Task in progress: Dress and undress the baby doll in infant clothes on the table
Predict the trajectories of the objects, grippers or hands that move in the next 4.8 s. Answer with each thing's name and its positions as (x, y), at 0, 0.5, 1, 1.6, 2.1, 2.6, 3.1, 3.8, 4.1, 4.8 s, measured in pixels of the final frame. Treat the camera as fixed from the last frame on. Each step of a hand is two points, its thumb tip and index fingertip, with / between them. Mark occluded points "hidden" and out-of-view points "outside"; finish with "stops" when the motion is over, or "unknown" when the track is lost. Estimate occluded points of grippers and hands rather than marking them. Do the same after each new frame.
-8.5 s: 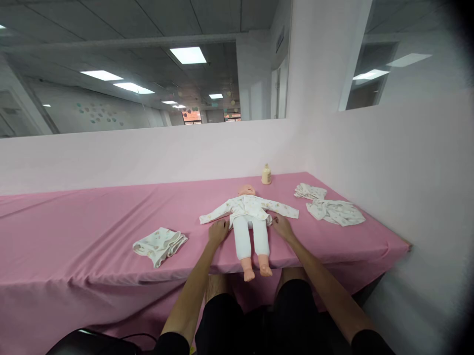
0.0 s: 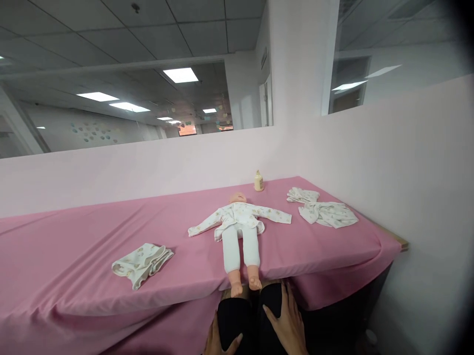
white patterned baby pants: (142, 263) (142, 263) (142, 263) (140, 251) (208, 347) outside (245, 315) (241, 217) (237, 227) (237, 232)
left hand: (237, 335)/(216, 309) (237, 338)/(218, 313) (168, 293)/(167, 285) (132, 255)/(133, 257) (180, 345)/outside outside/(227, 348) (236, 332)/(238, 296) (230, 188)/(222, 190) (235, 195)/(227, 196) (230, 201)/(229, 204)
right hand: (269, 304)/(283, 285) (269, 305)/(282, 285) (270, 305)/(284, 285) (264, 309)/(273, 291) (242, 333)/(245, 304) (251, 337)/(248, 348) (247, 261)/(246, 265) (256, 173)/(257, 173) (234, 200)/(239, 199) (239, 195)/(237, 204)

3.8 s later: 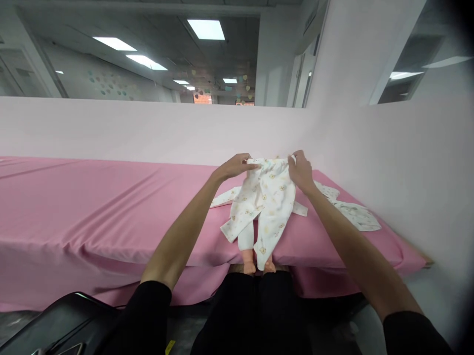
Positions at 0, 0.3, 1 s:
white patterned baby pants: (264, 200) (260, 209) (259, 214)
left hand: (260, 167)/(250, 168) (264, 176)/(255, 175) (257, 181)/(253, 184)
right hand: (289, 157)/(289, 157) (261, 181)/(266, 181) (269, 177)/(264, 185)

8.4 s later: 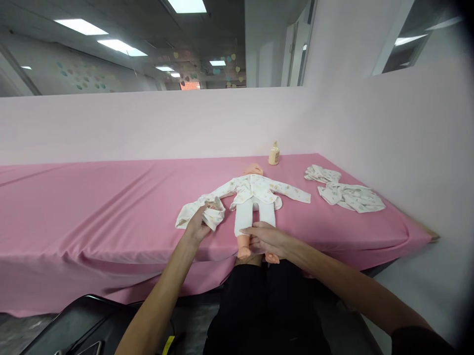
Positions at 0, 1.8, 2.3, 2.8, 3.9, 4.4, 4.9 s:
white patterned baby pants: (200, 213) (221, 233) (222, 238) (219, 237) (215, 229) (217, 227) (220, 225)
left hand: (211, 206)/(210, 203) (221, 213)/(224, 207) (219, 213)/(231, 214) (222, 216)/(231, 219) (221, 239)/(228, 231) (224, 234)/(227, 227) (217, 225)/(214, 222)
right hand: (240, 230)/(243, 234) (230, 214)/(236, 202) (215, 233)/(218, 230) (213, 247)/(219, 228) unknown

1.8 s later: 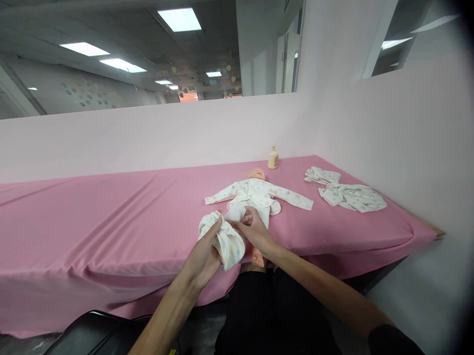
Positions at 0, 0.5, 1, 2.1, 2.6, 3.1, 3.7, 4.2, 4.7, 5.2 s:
white patterned baby pants: (224, 240) (226, 246) (223, 244) (218, 236) (220, 234) (223, 232) (222, 214) (223, 219) (226, 247) (227, 248)
left hand: (224, 220)/(226, 214) (221, 220)/(233, 220) (225, 223)/(234, 226) (225, 246)/(232, 238) (228, 241)/(230, 233) (220, 232)/(217, 230) (213, 220)/(211, 222) (220, 252)/(211, 250) (224, 258)/(218, 248) (227, 217)/(226, 221)
right hand: (233, 221)/(238, 208) (219, 241)/(221, 237) (217, 254)/(222, 235) unknown

